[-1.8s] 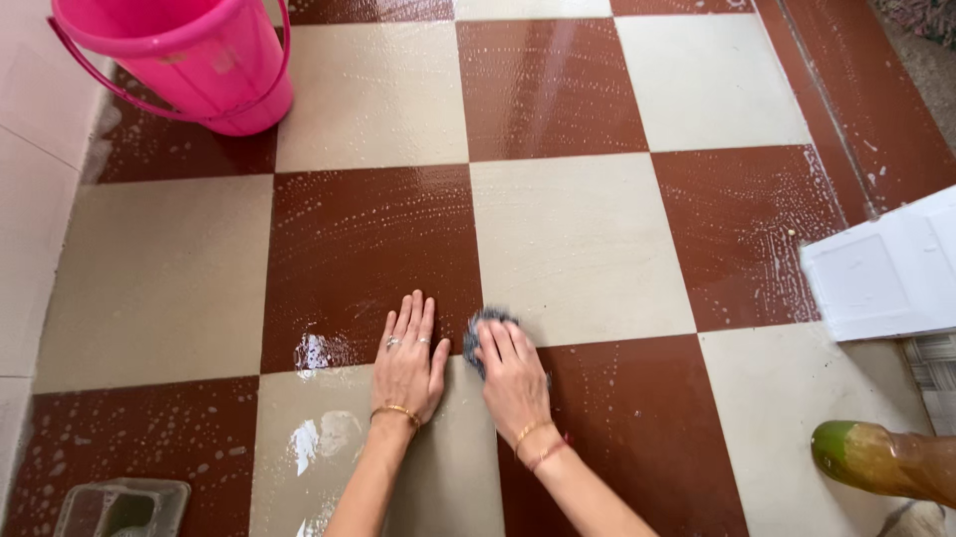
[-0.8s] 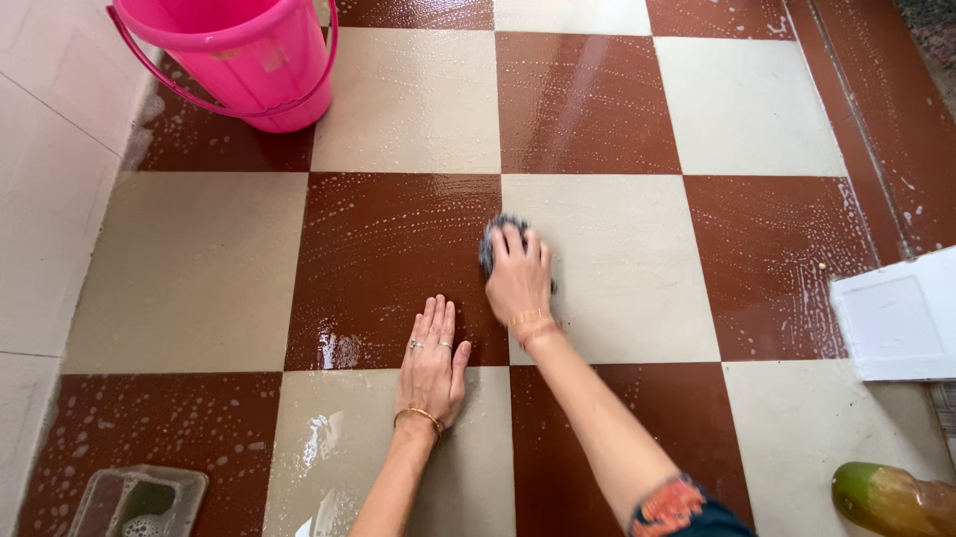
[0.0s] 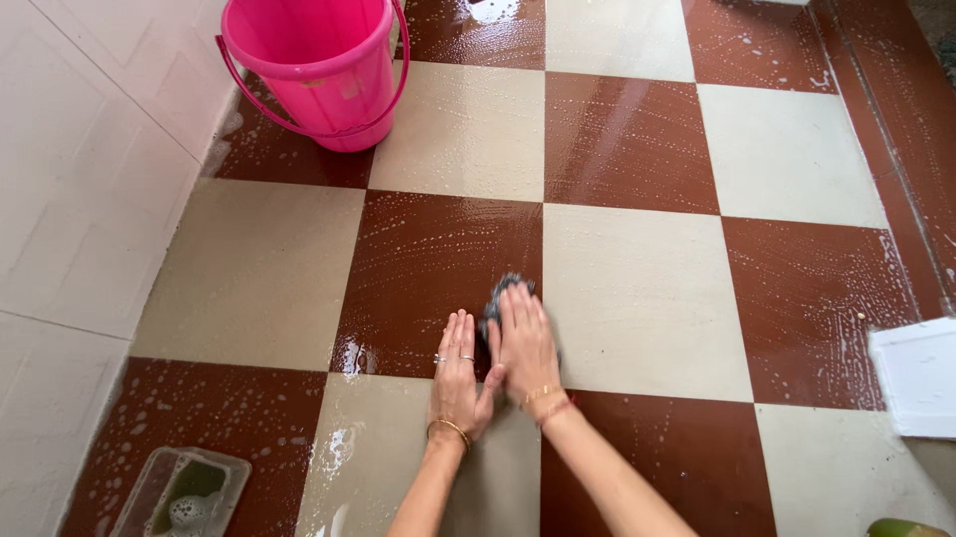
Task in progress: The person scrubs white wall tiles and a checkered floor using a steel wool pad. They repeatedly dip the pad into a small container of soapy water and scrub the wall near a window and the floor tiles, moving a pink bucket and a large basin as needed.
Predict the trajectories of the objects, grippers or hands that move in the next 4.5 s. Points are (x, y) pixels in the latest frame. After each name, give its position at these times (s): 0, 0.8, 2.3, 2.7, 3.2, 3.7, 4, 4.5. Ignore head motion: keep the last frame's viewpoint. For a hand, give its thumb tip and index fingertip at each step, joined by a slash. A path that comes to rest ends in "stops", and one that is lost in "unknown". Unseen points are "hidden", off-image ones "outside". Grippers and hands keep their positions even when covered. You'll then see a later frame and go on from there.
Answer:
steel wool pad: (506, 301) (455, 293) (406, 197) (344, 381) (355, 207) (319, 358) (336, 247) (406, 377)
left hand: (501, 360)/(464, 314) (447, 380)/(404, 330) (391, 410)/(333, 365) (377, 407)/(309, 368) (381, 399)/(308, 364) (363, 398)/(297, 368) (361, 395)/(292, 367) (358, 409)/(317, 376)
right hand: (495, 317)/(508, 285) (434, 309)/(453, 272) (388, 211)/(403, 181) (341, 409)/(333, 365) (337, 223)/(346, 194) (325, 390)/(308, 350) (316, 269)/(326, 232) (391, 407)/(387, 372)

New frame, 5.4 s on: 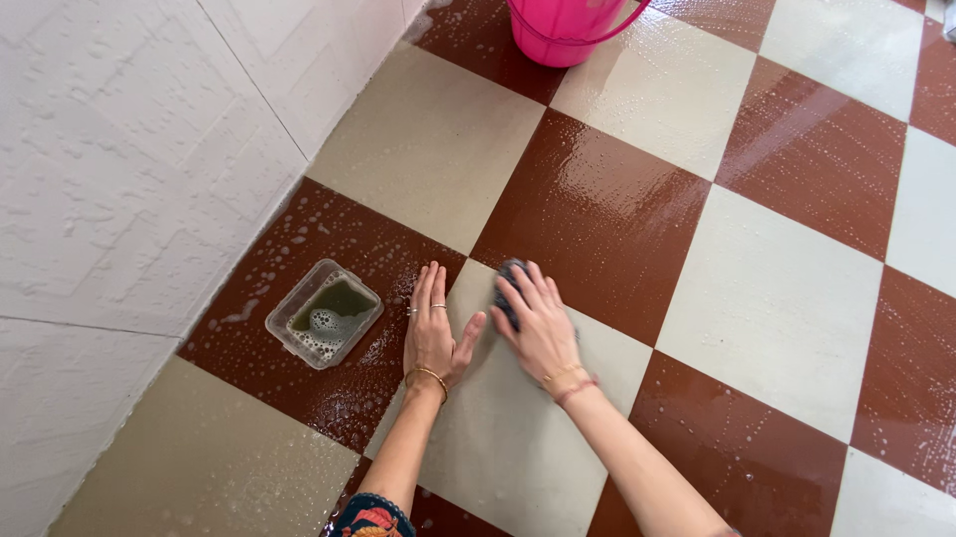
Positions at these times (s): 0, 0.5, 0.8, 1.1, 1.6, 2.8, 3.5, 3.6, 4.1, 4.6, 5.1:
steel wool pad: (511, 291) (500, 283) (485, 268) (665, 365) (491, 267) (604, 346) (698, 378) (681, 415) (911, 423) (745, 393) (717, 437)
left hand: (485, 311)/(437, 265) (485, 312)/(436, 265) (480, 310)/(434, 264) (488, 313)/(443, 264) (495, 312)/(458, 264) (508, 318)/(468, 265) (603, 334)/(576, 285) (655, 354)/(637, 303) (685, 366)/(675, 310) (681, 373)/(667, 314) (677, 378)/(662, 319)
right hand: (497, 309)/(506, 276) (481, 299)/(489, 267) (466, 287)/(473, 254) (628, 366)/(647, 335) (477, 279)/(490, 249) (576, 326)/(577, 314) (662, 370)/(692, 346) (644, 403)/(678, 372) (874, 404)/(914, 392) (717, 385)/(737, 353) (695, 426)/(719, 392)

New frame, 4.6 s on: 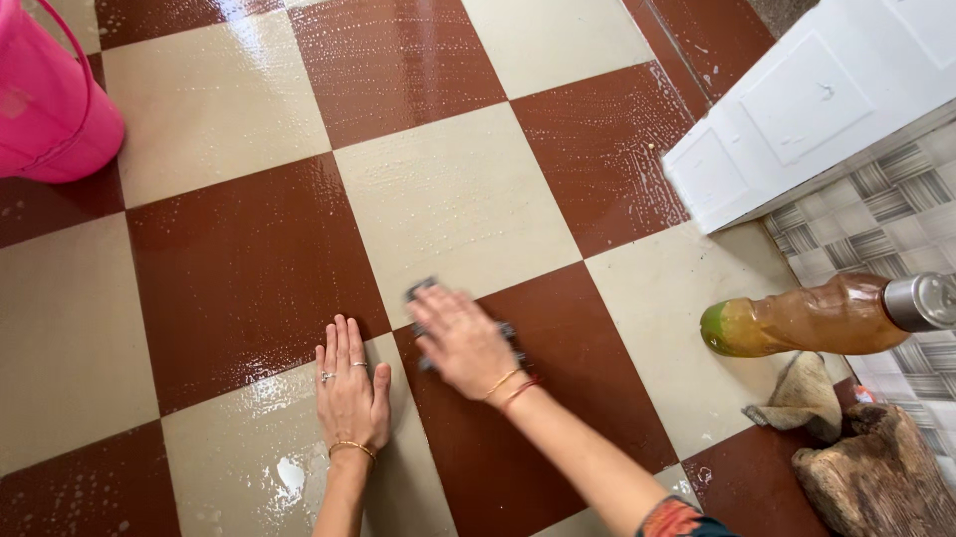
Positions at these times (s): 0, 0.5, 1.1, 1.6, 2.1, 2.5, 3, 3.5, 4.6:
steel wool pad: (448, 324) (452, 380) (546, 265) (423, 369) (527, 414) (527, 414) (527, 414) (527, 414) (536, 460)
small clear plastic soap container: outside outside outside (215, 477) (436, 380) (451, 395) (471, 400) (503, 431) (510, 440)
amber bottle with steel cap: (825, 316) (825, 316) (825, 316) (825, 316) (825, 316) (700, 271) (535, 184) (605, 235) (605, 235)
dirty beige rag: (801, 397) (801, 397) (801, 397) (801, 397) (801, 397) (801, 397) (801, 397) (836, 447) (507, 309)
left hand: (387, 359)/(344, 317) (394, 360)/(349, 321) (225, 447)/(112, 468) (248, 495)/(249, 480) (464, 439)/(469, 424) (510, 445)/(481, 428) (518, 434)/(502, 435) (563, 477)/(544, 476) (504, 476)/(493, 453)
right hand: (426, 336)/(420, 297) (432, 388)/(428, 342) (536, 262)/(549, 239) (403, 380)/(390, 347) (551, 366)/(558, 331) (679, 288)/(758, 250) (508, 214)/(572, 142) (809, 451)/(826, 408) (547, 469)/(536, 446)

